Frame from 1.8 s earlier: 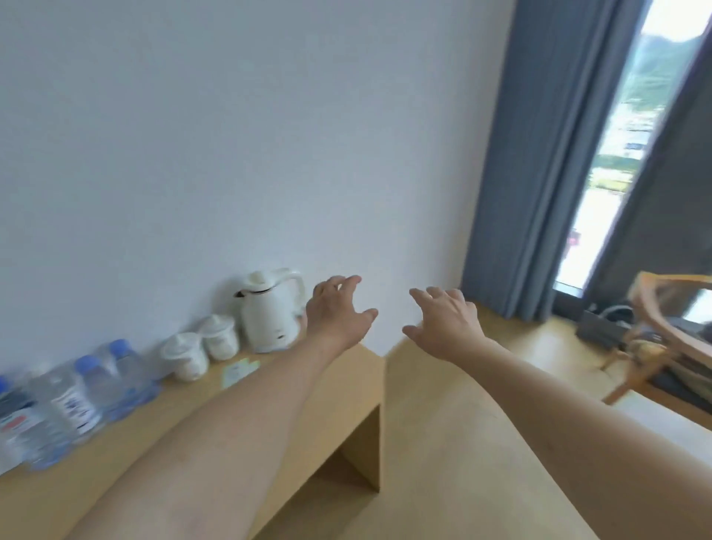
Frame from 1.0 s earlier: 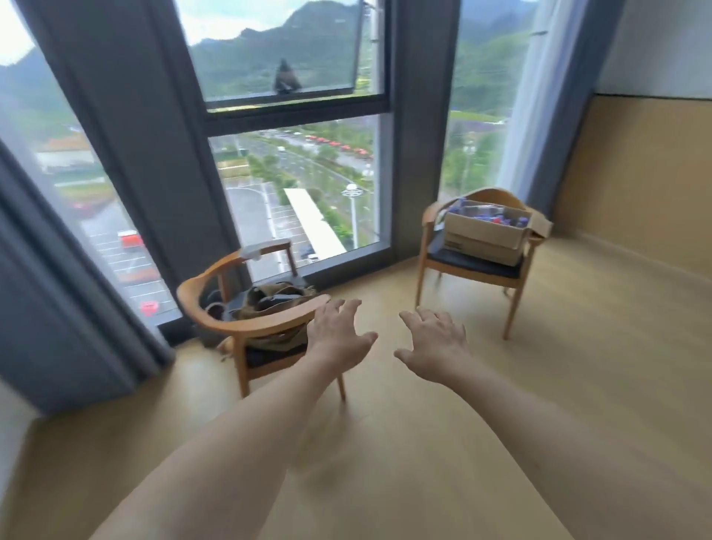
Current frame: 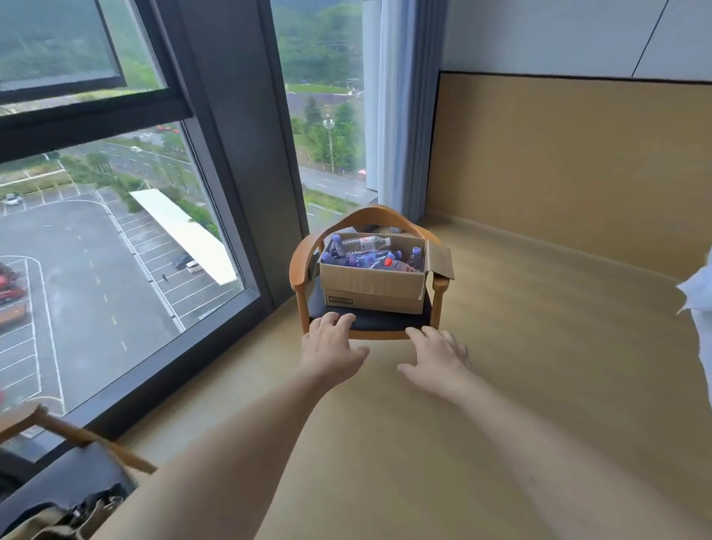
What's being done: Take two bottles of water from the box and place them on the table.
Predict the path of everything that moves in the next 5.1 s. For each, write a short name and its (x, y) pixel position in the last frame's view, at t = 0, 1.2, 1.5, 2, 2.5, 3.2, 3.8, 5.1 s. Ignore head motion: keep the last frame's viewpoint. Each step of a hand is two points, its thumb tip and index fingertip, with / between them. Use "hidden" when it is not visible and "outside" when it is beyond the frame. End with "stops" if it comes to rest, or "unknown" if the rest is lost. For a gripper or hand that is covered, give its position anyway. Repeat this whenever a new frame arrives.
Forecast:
clear water bottle with white cap: (365, 243) (365, 243) (365, 243) (363, 244) (361, 244) (356, 192) (294, 202) hidden
small water bottle with red cap: (396, 265) (396, 265) (396, 265) (398, 274) (401, 261) (382, 192) (329, 184) hidden
left hand: (368, 345)/(352, 314) (365, 240)/(361, 232) (373, 242)/(371, 231) (367, 249)/(374, 237) (360, 248)/(371, 240) (365, 191)/(351, 180) (303, 184)/(280, 180) unknown
right hand: (397, 362)/(408, 327) (388, 252)/(394, 246) (399, 262)/(397, 257) (399, 270)/(396, 270) (399, 264)/(398, 258) (375, 195)/(386, 191) (319, 184)/(326, 172) unknown

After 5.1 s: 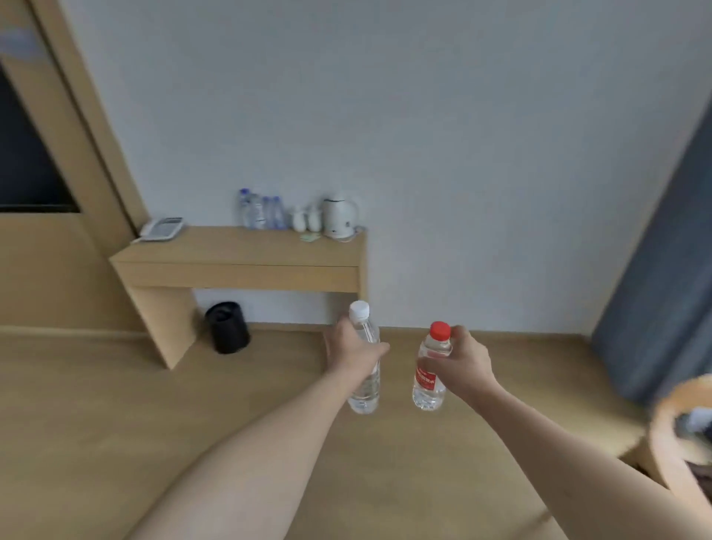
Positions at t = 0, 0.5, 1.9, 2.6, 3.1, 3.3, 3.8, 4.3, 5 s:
clear water bottle with white cap: (363, 360) (271, 276) (232, 221) (218, 215) (226, 211) (233, 211) stops
small water bottle with red cap: (432, 367) (326, 271) (263, 217) (238, 212) (232, 211) (233, 210) (236, 209) (234, 210) (221, 212)
left hand: (388, 343)/(362, 324) (286, 260)/(264, 252) (241, 211)/(227, 208) (225, 206)/(214, 204) (232, 199)/(223, 201) (236, 199)/(229, 199) (240, 193)/(231, 198) (238, 194)/(233, 199) (222, 220)/(224, 215)
right hand: (423, 360)/(437, 344) (318, 266)/(325, 253) (257, 216)/(262, 208) (234, 213)/(239, 206) (230, 212)/(235, 206) (231, 212)/(236, 206) (233, 212)/(238, 205) (231, 212)/(236, 207) (217, 211)/(219, 208)

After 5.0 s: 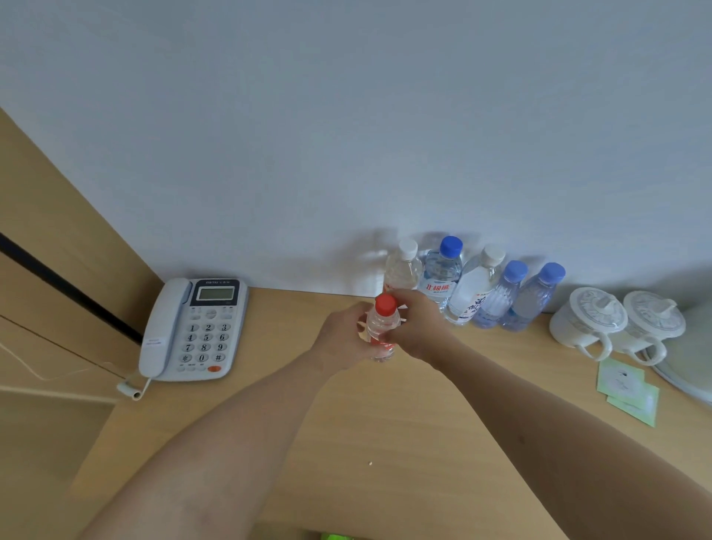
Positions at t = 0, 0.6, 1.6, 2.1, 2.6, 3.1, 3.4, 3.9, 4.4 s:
small water bottle with red cap: (383, 327) (363, 294) (367, 283) (367, 283) (367, 283) hidden hidden hidden hidden
left hand: (390, 353)/(380, 315) (370, 307)/(361, 285) (366, 307)/(343, 281) (376, 326)/(358, 290) (579, 413)/(558, 352) outside unknown
right hand: (379, 334)/(377, 312) (387, 334)/(389, 306) (389, 330)/(393, 307) (407, 342)/(427, 309) (628, 460)/(673, 405) unknown

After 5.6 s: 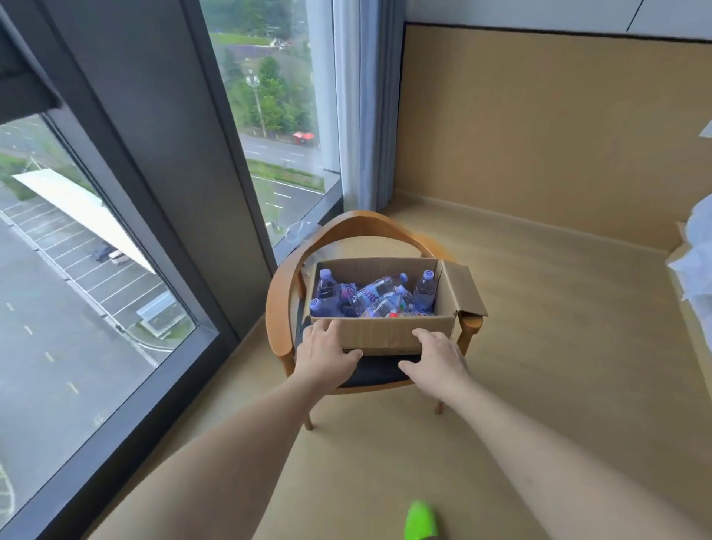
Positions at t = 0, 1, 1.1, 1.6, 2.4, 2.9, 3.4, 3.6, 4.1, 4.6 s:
purple water bottle with colorful label: (385, 305) (392, 301) (391, 301) (372, 279) (284, 251) outside hidden hidden hidden hidden
small water bottle with red cap: (404, 315) (408, 314) (407, 315) (406, 292) (339, 228) (200, 474) hidden hidden hidden hidden
left hand: (361, 347)/(344, 320) (395, 310)/(391, 296) (396, 310)/(390, 299) (384, 287)/(374, 279) (292, 236)/(276, 236) (124, 539)/outside unknown
right hand: (401, 360)/(415, 331) (414, 323)/(405, 320) (414, 324)/(405, 319) (415, 309)/(413, 299) (329, 247)/(333, 228) (210, 501)/(181, 461) unknown

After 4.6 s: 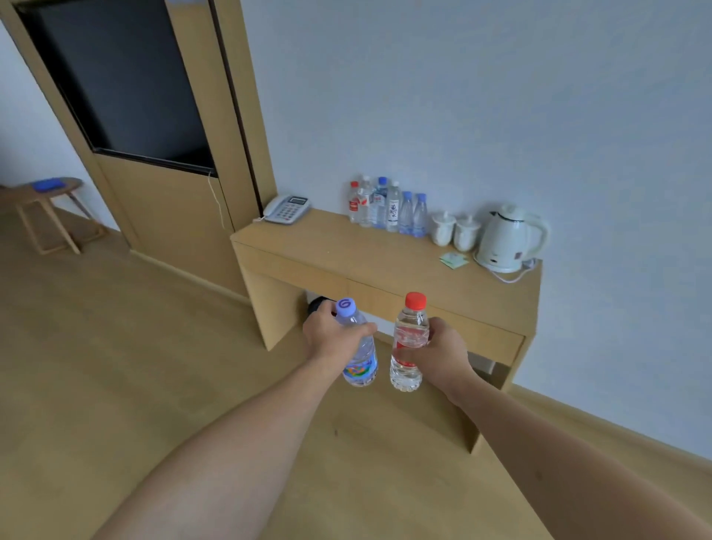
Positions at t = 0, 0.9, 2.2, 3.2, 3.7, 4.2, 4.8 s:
purple water bottle with colorful label: (355, 344) (341, 228) (318, 193) (323, 192) stops
small water bottle with red cap: (409, 343) (369, 227) (331, 195) (334, 188) stops
left hand: (377, 323)/(349, 320) (354, 219)/(341, 216) (325, 189)/(318, 185) (330, 184)/(326, 185) (336, 182)/(329, 183) (334, 185)/(327, 185) (329, 192)/(325, 188)
right hand: (397, 352)/(412, 333) (362, 236)/(374, 229) (327, 202)/(332, 199) (338, 186)/(344, 184) (341, 184)/(345, 183) (329, 172)/(336, 174) (329, 177)/(332, 180)

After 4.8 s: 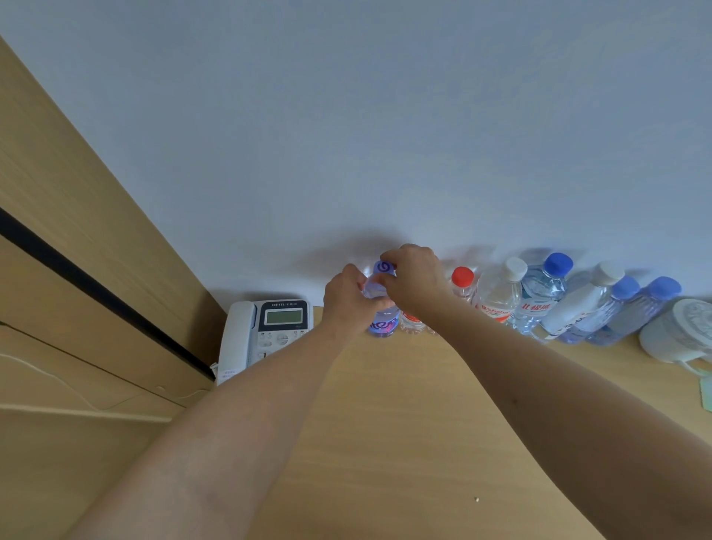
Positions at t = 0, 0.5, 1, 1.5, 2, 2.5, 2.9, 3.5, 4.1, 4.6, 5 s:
left hand: (388, 304)/(364, 288) (388, 302)/(370, 280) (384, 303)/(372, 281) (390, 303)/(372, 278) (387, 301)/(369, 278) (376, 302)/(360, 265) (555, 422)/(545, 351) unknown
right hand: (385, 272)/(392, 273) (381, 277)/(384, 267) (375, 283)/(383, 269) (383, 277)/(375, 260) (380, 277)/(378, 258) (410, 310)/(416, 269) (602, 488)/(663, 433) unknown

